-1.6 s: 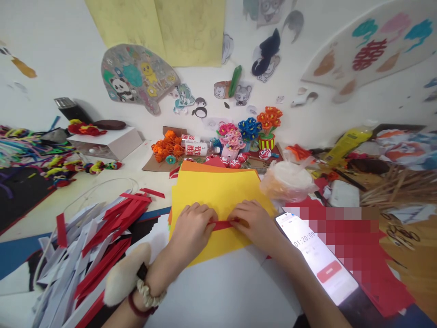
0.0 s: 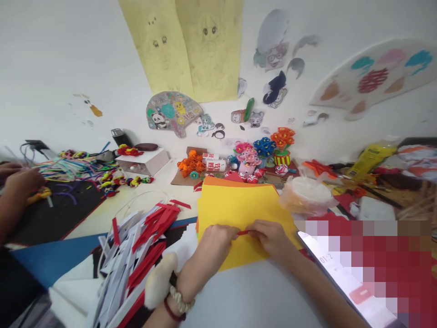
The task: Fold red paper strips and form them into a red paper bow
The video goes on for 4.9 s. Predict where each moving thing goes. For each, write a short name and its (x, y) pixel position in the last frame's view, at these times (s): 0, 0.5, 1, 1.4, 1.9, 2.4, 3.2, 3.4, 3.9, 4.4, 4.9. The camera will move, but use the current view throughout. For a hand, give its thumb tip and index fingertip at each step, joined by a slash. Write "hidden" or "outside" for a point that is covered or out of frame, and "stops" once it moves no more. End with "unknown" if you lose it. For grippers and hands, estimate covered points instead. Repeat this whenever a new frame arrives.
red paper strip: (243, 232) (241, 220) (180, 230) (182, 231) (183, 232) (183, 232) hidden hidden hidden hidden hidden
pile of red and white paper strips: (133, 255) (133, 255) (133, 255) (133, 255) (138, 255) (143, 250) (153, 232) (154, 229) (153, 236) stops
white folded paper sheet: (74, 293) (74, 293) (74, 293) (74, 293) (72, 299) (75, 300) (84, 255) (93, 247) (89, 246) (99, 242) (99, 242)
left hand: (230, 239)/(238, 245) (232, 295)/(245, 279) outside (85, 318)/outside (89, 318)/(97, 313) (70, 315)/(64, 304) (116, 248)/(119, 234) (120, 242)/(124, 230) (113, 247)/(114, 234) (141, 244)/(138, 247) (154, 231)/(151, 238)
right hand: (254, 231)/(245, 237) (245, 224)/(246, 227) (186, 234)/(184, 230) (190, 233)/(184, 229) outside/(82, 324) outside/(90, 317) (111, 303)/(115, 281) (113, 297)/(118, 275) (107, 304)/(110, 269) (196, 231)/(190, 224) (216, 217)/(208, 216)

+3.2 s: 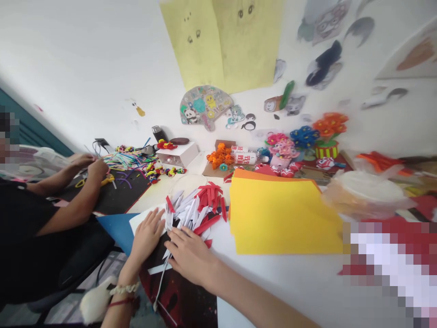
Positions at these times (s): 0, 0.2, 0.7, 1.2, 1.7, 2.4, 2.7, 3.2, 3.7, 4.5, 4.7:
white folded paper sheet: (143, 223) (148, 219) (146, 217) (152, 215) stops
small stack of red and white paper strips: hidden hidden hidden hidden hidden (271, 203) (273, 199) (274, 197) (276, 192) (274, 194) (274, 195)
left hand: (163, 221)/(165, 211) (166, 217)/(168, 208) (163, 220)/(162, 210) (184, 220)/(181, 222) (193, 212)/(190, 217) (261, 205)/(258, 208) (220, 186)/(220, 189) (214, 187)/(214, 192) (237, 179)/(235, 184) (265, 194)/(265, 197) (265, 196)/(264, 200)
right hand: (166, 260)/(167, 245) (167, 256)/(169, 241) (166, 259)/(165, 235) (231, 215)/(224, 209) (248, 205)/(240, 204) (266, 199)/(264, 199) (277, 196)/(275, 195) (280, 191)/(277, 196) (281, 190)/(278, 193) (286, 191)/(272, 187) (278, 196)/(270, 190)

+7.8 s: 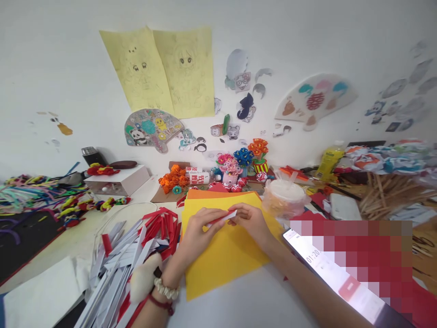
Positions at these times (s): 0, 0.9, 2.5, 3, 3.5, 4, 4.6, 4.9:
small stack of red and white paper strips: (223, 219) (224, 219) (222, 223) (228, 229) (223, 221) (222, 216) (221, 225) (220, 227)
left hand: (225, 221)/(231, 215) (225, 221)/(226, 220) (221, 225)/(226, 226) (225, 229)/(230, 230) (222, 221)/(227, 221) (220, 218)/(223, 216) (202, 220)/(203, 220) (142, 252)/(136, 255)

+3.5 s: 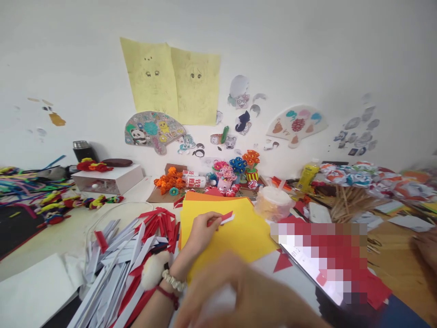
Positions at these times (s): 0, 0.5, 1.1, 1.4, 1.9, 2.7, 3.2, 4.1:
left hand: (222, 219)/(225, 220) (220, 216)/(222, 216) (205, 217)/(205, 218) (146, 246)/(139, 250) (148, 252)/(143, 249) (142, 245)/(141, 246) (141, 221)/(140, 209) (222, 219)/(225, 218)
right hand: (225, 253)/(209, 254) (227, 214)/(223, 213) (228, 215)/(228, 217) (228, 216)/(228, 218) (228, 216)/(226, 217) (227, 217)/(226, 217) (227, 217)/(226, 217) (226, 219)/(223, 213)

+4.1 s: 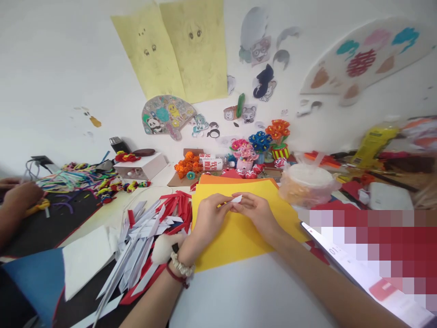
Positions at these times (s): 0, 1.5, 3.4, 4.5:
small stack of red and white paper strips: (232, 202) (234, 199) (226, 209) (233, 209)
left hand: (232, 204)/(236, 203) (231, 198)/(237, 193) (129, 241)/(124, 242) (234, 211)/(234, 205)
right hand: (234, 204)/(233, 197) (235, 203)/(234, 199) (235, 202)/(234, 201) (243, 208)/(242, 207)

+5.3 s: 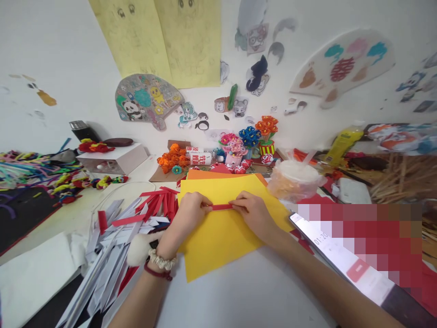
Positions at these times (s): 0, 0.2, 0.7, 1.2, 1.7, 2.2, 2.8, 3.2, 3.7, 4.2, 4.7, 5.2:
red paper strip: hidden hidden hidden hidden hidden hidden (142, 243) (186, 233) (193, 238) (193, 238) (195, 234) (197, 231)
white paper strip: hidden hidden hidden hidden hidden hidden hidden hidden hidden hidden (222, 222) (219, 232)
left hand: (210, 209)/(214, 207) (208, 208)/(212, 207) (217, 208)/(219, 210) (216, 205)/(218, 205) (149, 228)/(150, 231) (135, 255)/(130, 265) (131, 251)/(126, 264) (174, 245)/(172, 254) (166, 243)/(165, 245) (136, 272)/(135, 281) (219, 226)/(218, 223) (201, 229)/(199, 221)

